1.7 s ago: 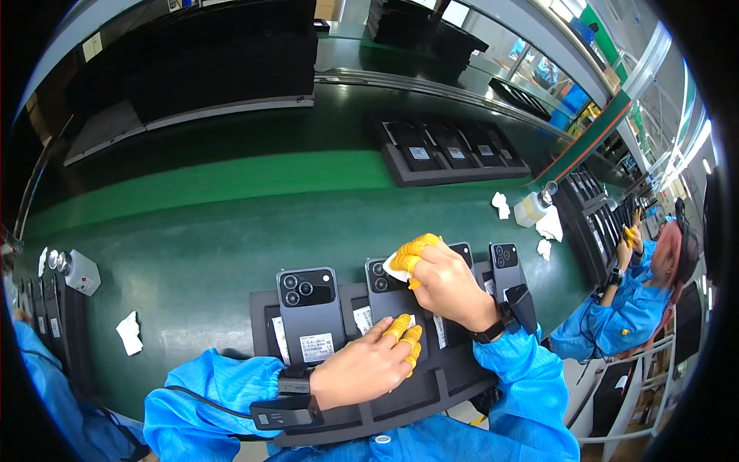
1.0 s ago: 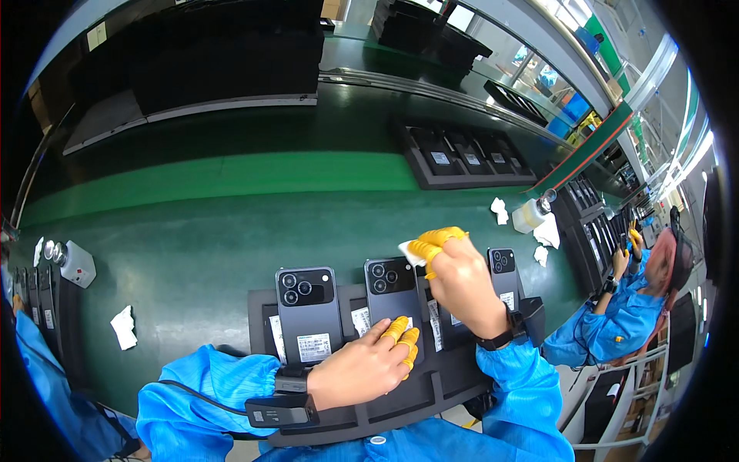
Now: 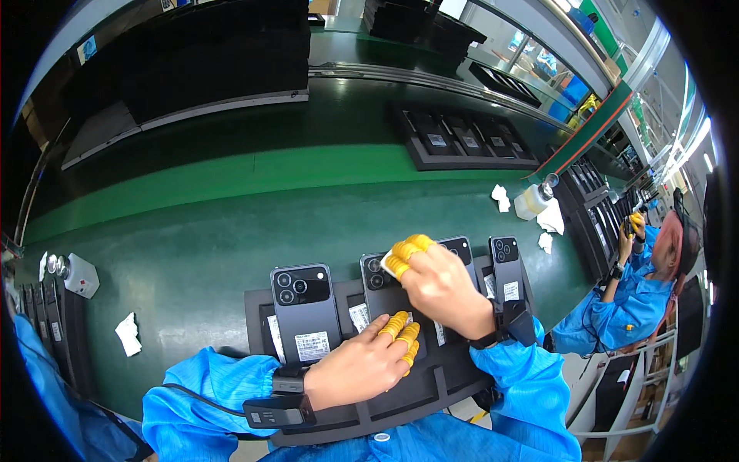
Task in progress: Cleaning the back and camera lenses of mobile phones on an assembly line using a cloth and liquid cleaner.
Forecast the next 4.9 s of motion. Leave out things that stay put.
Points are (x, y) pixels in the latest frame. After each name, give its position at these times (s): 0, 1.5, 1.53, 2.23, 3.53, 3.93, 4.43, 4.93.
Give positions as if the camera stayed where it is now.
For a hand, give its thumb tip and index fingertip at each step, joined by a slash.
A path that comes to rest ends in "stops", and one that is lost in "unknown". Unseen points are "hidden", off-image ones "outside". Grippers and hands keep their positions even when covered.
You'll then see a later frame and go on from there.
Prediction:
white cleaning cloth: (390, 263) (540, 293) (541, 293) (543, 294) (395, 256) (402, 261) (380, 271) (406, 234)
black foam tray of dark phones: (468, 140) (474, 138) (471, 135) (498, 125) (488, 124) stops
left hand: (397, 371)/(403, 352) (392, 153)/(379, 137) (386, 152)/(373, 136) (422, 124)/(426, 97) (392, 384)/(402, 357) (396, 381)/(407, 351) stops
right hand: (400, 284)/(390, 266) (541, 307)/(545, 293) (542, 307)/(546, 293) (545, 305)/(549, 292) (412, 273)/(404, 264) (424, 272)/(412, 260) (402, 280)/(388, 269) (423, 246)/(417, 236)

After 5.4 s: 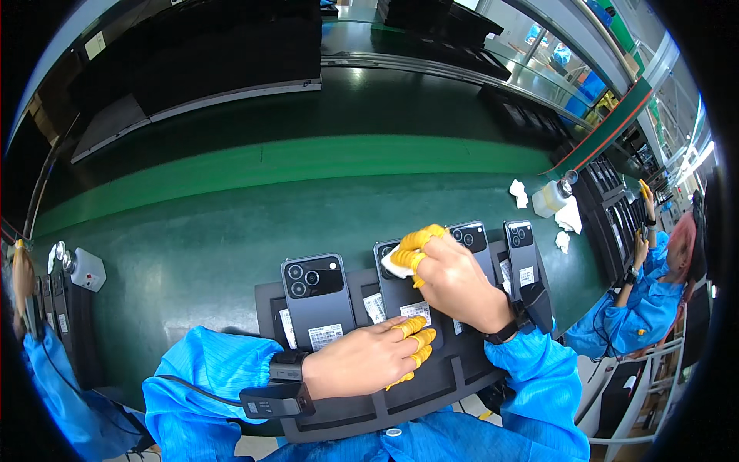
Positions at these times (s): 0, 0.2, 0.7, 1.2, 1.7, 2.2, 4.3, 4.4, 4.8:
white cleaning cloth: (394, 262) (376, 254) (412, 241) (421, 240) (414, 241) (383, 268) (402, 270) (406, 267) (407, 242)
right hand: (416, 275)/(407, 263) (399, 277)/(388, 258) (437, 252)/(431, 246) (431, 259)/(430, 250) (432, 264)/(428, 255) (402, 283)/(391, 270) (422, 293)/(411, 278) (421, 290)/(411, 276) (429, 257)/(423, 251)

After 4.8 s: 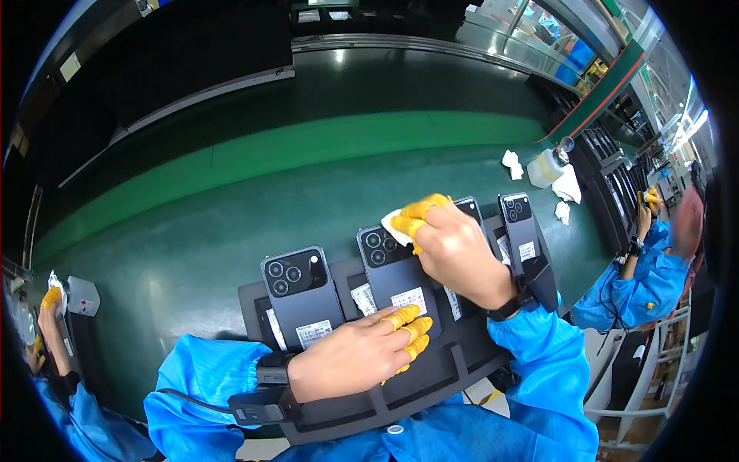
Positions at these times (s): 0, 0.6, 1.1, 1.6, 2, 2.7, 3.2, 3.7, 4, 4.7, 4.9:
white cleaning cloth: (395, 226) (418, 256) (403, 257) (380, 258) (415, 263) (385, 255) (415, 233) (452, 248) (428, 249) (310, 272) (310, 265)
left hand: (398, 365)/(416, 343) (400, 362)/(422, 341) (407, 363)/(425, 338) (405, 361)/(420, 339) (408, 358)/(425, 336) (403, 361)/(422, 337) (402, 361)/(420, 339) (403, 361)/(419, 338) (387, 369)/(404, 336) (332, 376)/(349, 345) (329, 384)/(350, 350)
right hand: (420, 240)/(413, 234) (439, 285)/(423, 265) (427, 281)/(416, 268) (409, 271)/(391, 258) (441, 275)/(421, 264) (413, 265)/(397, 254) (438, 241)/(425, 230) (469, 261)/(465, 252) (448, 263)/(432, 246) (338, 282)/(319, 271) (340, 275)/(322, 266)

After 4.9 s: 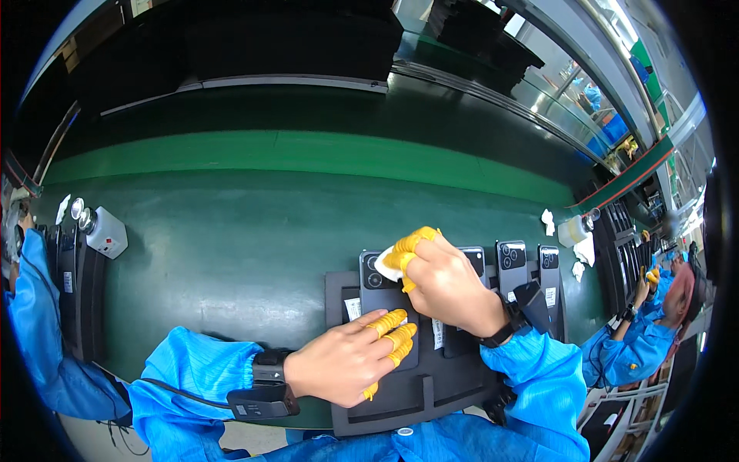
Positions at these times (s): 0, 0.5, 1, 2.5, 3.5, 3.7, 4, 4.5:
white cleaning cloth: (387, 266) (399, 240) (401, 279) (359, 265) (406, 225) (380, 253) (431, 261) (373, 274)
right hand: (411, 281)/(400, 269) (416, 250)/(413, 241) (422, 299)/(411, 277) (383, 286)/(377, 272) (420, 236)/(415, 225) (403, 264)/(390, 250) (446, 275)/(440, 262) (388, 297)/(379, 278)

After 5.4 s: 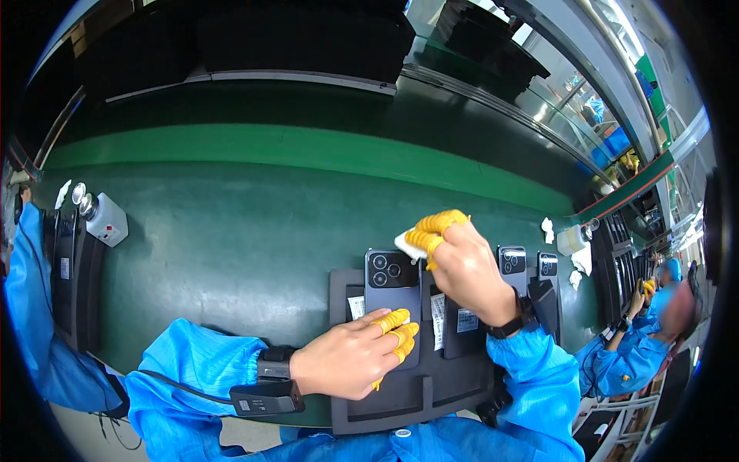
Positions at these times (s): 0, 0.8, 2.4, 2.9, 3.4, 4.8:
white cleaning cloth: (409, 245) (417, 238) (382, 273) (407, 234) (385, 275) (392, 264)
right hand: (430, 256)/(418, 240) (436, 251)/(427, 239) (401, 292)/(394, 275) (424, 248)/(413, 233) (405, 290)/(396, 275) (416, 278)/(404, 266)

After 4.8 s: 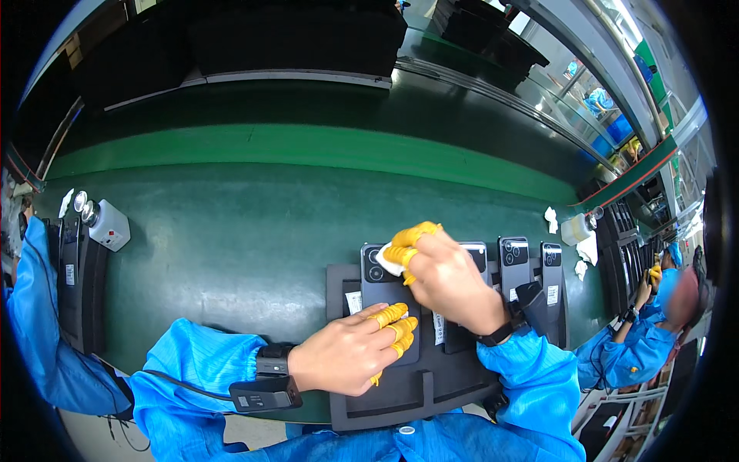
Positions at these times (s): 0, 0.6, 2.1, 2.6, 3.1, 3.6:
white cleaning cloth: (389, 260) (379, 276) (414, 281) (428, 264) (366, 271) (373, 249)
right hand: (414, 273)/(401, 261) (398, 298)/(393, 286) (425, 310)/(417, 294) (442, 284)/(434, 273) (389, 288)/(384, 275) (396, 273)/(388, 259)

